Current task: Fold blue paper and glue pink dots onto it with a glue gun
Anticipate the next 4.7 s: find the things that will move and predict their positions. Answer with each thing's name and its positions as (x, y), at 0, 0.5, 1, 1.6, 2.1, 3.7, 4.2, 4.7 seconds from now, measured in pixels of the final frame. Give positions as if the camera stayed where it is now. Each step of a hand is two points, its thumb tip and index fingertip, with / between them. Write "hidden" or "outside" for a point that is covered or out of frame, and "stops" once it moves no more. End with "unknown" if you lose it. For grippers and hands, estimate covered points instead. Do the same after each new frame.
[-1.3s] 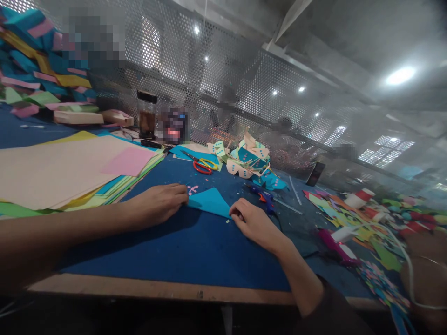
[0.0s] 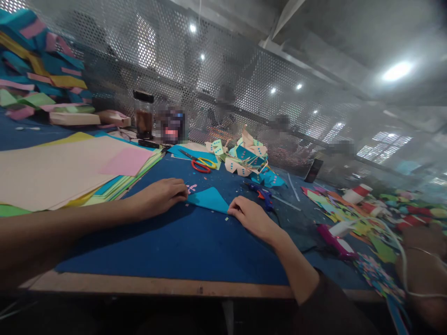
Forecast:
blue paper triangle: (209, 200) (210, 200) (209, 198) (208, 196) (208, 200) (209, 200) (206, 199) (206, 189)
left hand: (186, 196)/(185, 201) (185, 197)/(187, 203) (183, 203)/(195, 207) (188, 209)/(205, 207) unknown
right hand: (230, 210)/(231, 214) (233, 209)/(232, 212) (227, 214)/(219, 213) (219, 214)/(206, 208) (228, 218)/(220, 213) (258, 224)/(249, 214) (217, 210)/(217, 210) (225, 196)/(226, 201)

